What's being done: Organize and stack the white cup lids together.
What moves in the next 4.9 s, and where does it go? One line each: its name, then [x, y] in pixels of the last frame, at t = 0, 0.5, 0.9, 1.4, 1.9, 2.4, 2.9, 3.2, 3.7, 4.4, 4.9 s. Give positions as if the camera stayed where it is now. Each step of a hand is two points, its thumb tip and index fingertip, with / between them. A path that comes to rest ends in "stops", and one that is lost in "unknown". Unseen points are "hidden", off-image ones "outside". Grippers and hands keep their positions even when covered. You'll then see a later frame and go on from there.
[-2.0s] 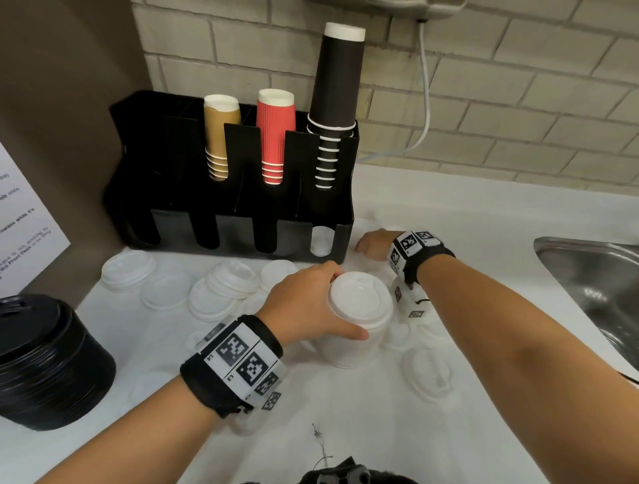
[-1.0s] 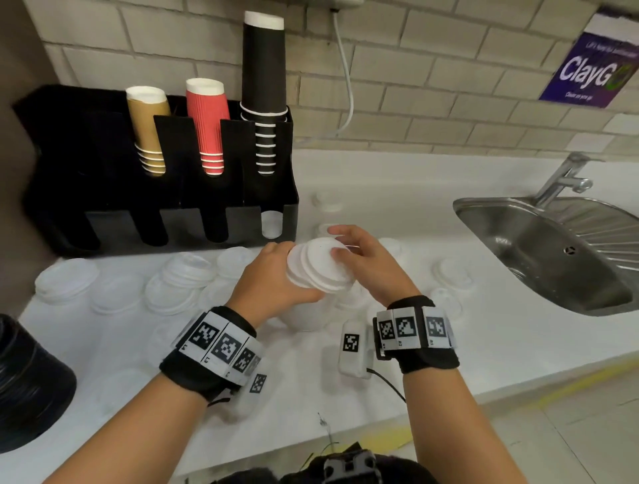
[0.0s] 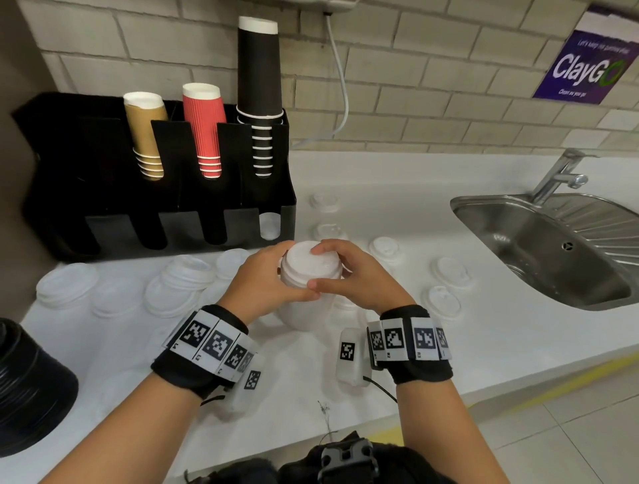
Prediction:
tall stack of large white lids: [307, 289] [308, 286] [311, 285] [311, 285] [311, 285] [311, 287] [309, 285] [309, 284] [308, 285] [305, 248] [151, 202]
large white lid: [451, 270] [451, 270] [427, 261] [396, 249] [363, 236] [316, 254] [311, 251] hidden hidden hidden hidden
left hand: [323, 295]/[311, 251] [327, 279]/[313, 236] [321, 277]/[311, 239] [321, 277]/[308, 239] [319, 285]/[307, 236] [323, 288]/[277, 214] [304, 262]/[311, 243] [300, 259]/[298, 241] [302, 261]/[295, 277] [313, 225]/[302, 239] [135, 179]/[157, 187]
right hand: [308, 283]/[312, 252] [320, 277]/[326, 257] [387, 237]/[390, 229] [431, 279]/[441, 271] [365, 244]/[357, 215] [313, 271]/[302, 237] [321, 251]/[319, 238] [326, 251]/[323, 264] [308, 263]/[316, 269] [309, 227]/[312, 224] [165, 228]/[177, 192]

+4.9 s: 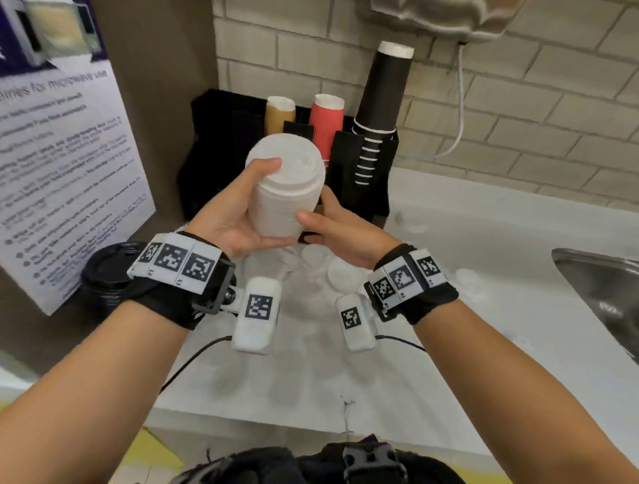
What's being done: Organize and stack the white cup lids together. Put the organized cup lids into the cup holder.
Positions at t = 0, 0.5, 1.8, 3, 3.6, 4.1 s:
tall stack of large white lids: [285, 187] [191, 139] [171, 123] [208, 200] [183, 245] [180, 246]
left hand: [286, 165]/[289, 176] [181, 105]/[202, 128] [171, 101]/[190, 123] [202, 146]/[198, 166] [207, 186]/[180, 219] [205, 178]/[184, 210]
right hand: [293, 209]/[301, 183] [215, 381]/[180, 349] [211, 259]/[202, 239] [216, 236]/[212, 214] [185, 280]/[198, 251] [199, 281]/[211, 258]

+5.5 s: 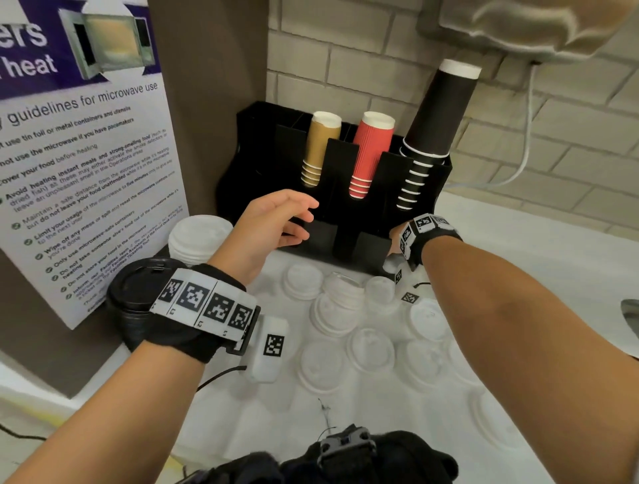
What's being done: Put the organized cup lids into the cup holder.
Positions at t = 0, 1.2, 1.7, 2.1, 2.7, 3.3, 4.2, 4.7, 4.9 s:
short stack of small white lids: [392, 262] [314, 269] [293, 271] [287, 276] [309, 278] [295, 274] [307, 277] [294, 267] [276, 250]
small white lid: [380, 290] hidden hidden [349, 270] [317, 275] hidden hidden hidden hidden
small white lid: [344, 290] [344, 290] [344, 290] [344, 290] [343, 289] [342, 288] [318, 274] hidden hidden
left hand: [301, 203]/[320, 204] [312, 225]/[334, 230] [294, 230]/[300, 233] [290, 239]/[293, 243] [310, 231]/[325, 247] [305, 244]/[306, 250] [311, 240]/[323, 237] [306, 235]/[304, 231] [283, 217]/[280, 213]
right hand: [400, 264]/[402, 249] [313, 283]/[325, 238] [333, 275]/[359, 265] [343, 261]/[354, 253] [315, 277]/[316, 244] [336, 276]/[349, 266] [317, 277]/[318, 247] [318, 248]/[308, 234] [304, 277]/[307, 258]

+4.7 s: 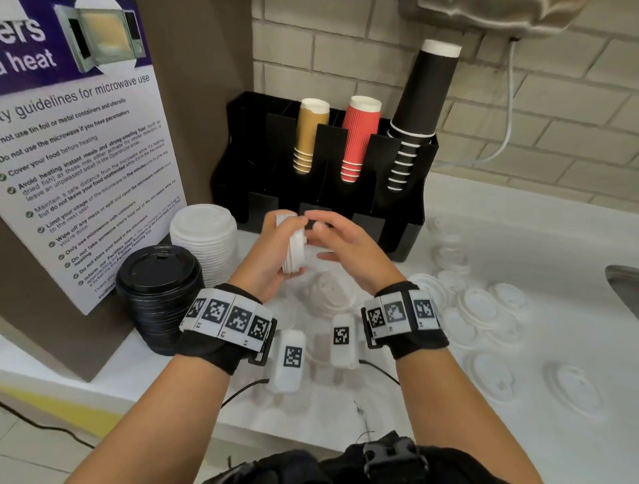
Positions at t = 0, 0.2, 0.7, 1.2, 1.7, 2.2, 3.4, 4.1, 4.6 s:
short stack of small white lids: [292, 245] [274, 229] [271, 232] [292, 241] [289, 245] [278, 238] [294, 242] [256, 220] [303, 246]
small white lid: hidden [301, 254] [295, 246] [308, 238] hidden hidden hidden hidden hidden
small white lid: [283, 318] [283, 318] [283, 318] [283, 318] [283, 318] [283, 318] hidden [277, 288] [323, 244]
left hand: [302, 216]/[300, 213] [279, 200]/[275, 197] [277, 202]/[274, 203] [296, 206]/[298, 210] [301, 209]/[297, 215] [287, 209]/[280, 208] [309, 214]/[303, 208] [269, 193]/[257, 184] [313, 218]/[314, 214]
right hand: [314, 228]/[304, 216] [302, 259]/[304, 242] [289, 257]/[289, 239] [310, 235]/[306, 210] [296, 241]/[294, 214] [294, 282]/[289, 258] [305, 241]/[304, 211] [277, 302]/[270, 269] [323, 250]/[322, 216]

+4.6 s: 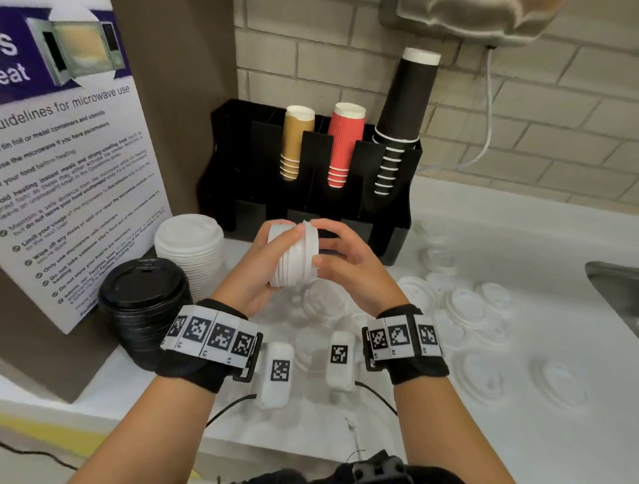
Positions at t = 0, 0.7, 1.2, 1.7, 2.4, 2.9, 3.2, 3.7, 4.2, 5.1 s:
short stack of small white lids: [292, 254] [282, 248] [273, 250] [295, 259] [289, 257] [279, 254] [287, 259] [297, 260] [284, 254] [296, 257]
small white lid: [326, 298] [326, 298] [323, 282] [319, 257] hidden hidden hidden hidden hidden hidden
small white lid: hidden hidden hidden [321, 299] [321, 299] [319, 289] [324, 250] [318, 258] hidden hidden
small white lid: hidden hidden hidden hidden hidden hidden [321, 300] [321, 300] [320, 291] [321, 256]
left hand: [300, 226]/[301, 221] [294, 227]/[285, 217] [282, 229]/[273, 221] [307, 233]/[308, 231] [307, 237]/[294, 229] [292, 236]/[280, 225] [304, 241]/[292, 229] [312, 238]/[300, 230] [299, 240]/[282, 225] [312, 241]/[298, 226]
right hand: [312, 258]/[310, 224] [317, 247]/[311, 232] [319, 299]/[314, 264] [318, 269]/[317, 232] [314, 252]/[308, 231] [320, 303]/[312, 272] [327, 261]/[321, 229] [315, 272]/[315, 233] [318, 309]/[315, 274] [318, 271]/[314, 230]

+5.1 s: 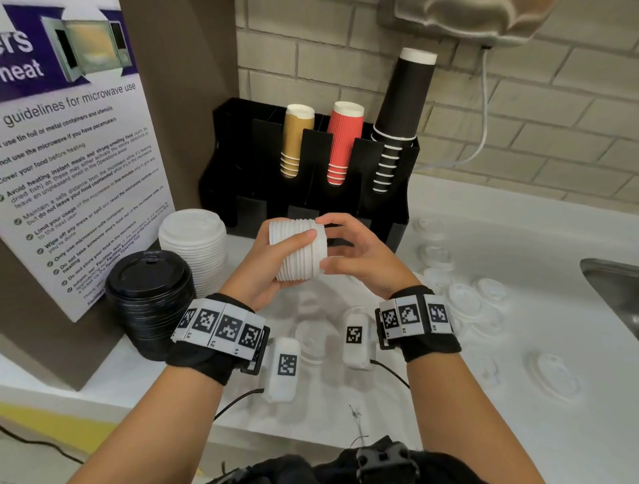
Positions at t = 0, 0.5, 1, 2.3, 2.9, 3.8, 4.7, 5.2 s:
short stack of small white lids: [297, 250] [290, 248] [284, 245] [307, 252] [308, 254] [320, 258] [336, 266] [331, 305]
small white lid: hidden hidden hidden [357, 323] [358, 312] [346, 255] hidden hidden
left hand: [312, 233]/[299, 221] [311, 233]/[289, 219] [297, 229]/[276, 218] [325, 240]/[307, 223] [326, 243]/[306, 226] [334, 240]/[328, 230] [320, 234]/[330, 252] [314, 279]/[315, 306]
right hand: [318, 263]/[314, 223] [310, 258]/[307, 214] [311, 356]/[293, 319] [337, 242]/[328, 226] [356, 324]/[354, 294] [342, 259]/[343, 228] [345, 246]/[342, 241] [333, 280]/[337, 277]

